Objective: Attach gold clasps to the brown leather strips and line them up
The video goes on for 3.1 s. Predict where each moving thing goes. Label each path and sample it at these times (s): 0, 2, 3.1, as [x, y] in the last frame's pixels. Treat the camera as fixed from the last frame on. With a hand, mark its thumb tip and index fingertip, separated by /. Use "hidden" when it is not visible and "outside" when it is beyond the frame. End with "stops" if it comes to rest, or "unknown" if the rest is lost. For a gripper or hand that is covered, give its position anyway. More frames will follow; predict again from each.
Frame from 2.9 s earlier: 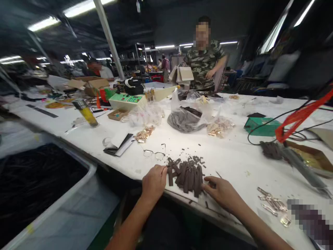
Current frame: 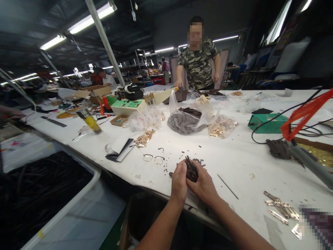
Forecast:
bundle of brown leather strips: [191, 171] [199, 182] [217, 157]
left hand: [183, 163]/[189, 159] [203, 181]/[210, 177] [211, 152]/[208, 152]
right hand: [187, 176]/[188, 160] [196, 188]/[196, 181] [221, 165]/[217, 153]

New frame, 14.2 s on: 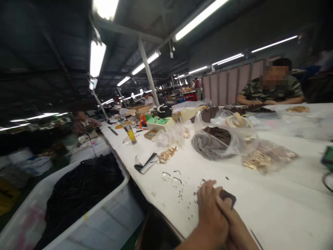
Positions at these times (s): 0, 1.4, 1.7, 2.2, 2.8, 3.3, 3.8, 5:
bundle of brown leather strips: [226, 199] [226, 204] [224, 202] [225, 204] [217, 204] [216, 207] [222, 211] [223, 206]
small bunch of brown leather strips: hidden [202, 200] [207, 203] [209, 208] [199, 199] [196, 197] [192, 208] [203, 205]
left hand: [227, 204]/[225, 192] [206, 198]/[205, 201] [210, 207]/[207, 209] [213, 209]/[216, 218] [209, 201]/[208, 202] [207, 199]/[204, 201] [199, 193]/[199, 200] [210, 201]/[211, 204]
right hand: [216, 198]/[209, 190] [215, 195]/[215, 202] [212, 201]/[212, 195] [215, 202]/[213, 199] [207, 205]/[209, 205] [206, 208]/[209, 205] [216, 200]/[215, 204] [214, 195]/[214, 200]

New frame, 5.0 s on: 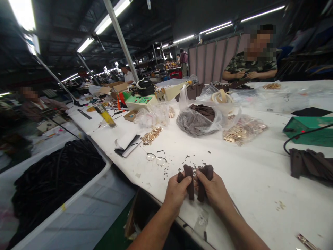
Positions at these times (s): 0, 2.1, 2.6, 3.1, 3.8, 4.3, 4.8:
bundle of brown leather strips: [205, 178] [205, 179] [208, 178] [212, 178] [212, 175] [204, 179] [204, 177]
small bunch of brown leather strips: [186, 181] [188, 190] [190, 188] [192, 186] [183, 181] [175, 180] [186, 187]
left hand: [193, 176]/[194, 178] [198, 190]/[203, 195] unknown
right hand: [197, 170]/[196, 174] [192, 177]/[192, 185] unknown

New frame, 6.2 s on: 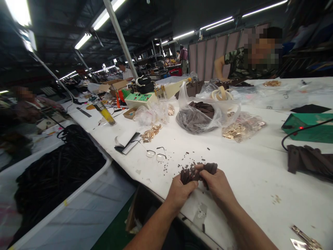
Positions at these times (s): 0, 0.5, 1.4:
left hand: [198, 182]/[197, 183] [195, 179]/[198, 184] [202, 180]/[199, 176]
right hand: [201, 172]/[196, 167] [197, 175]/[193, 175] [200, 164]/[193, 163]

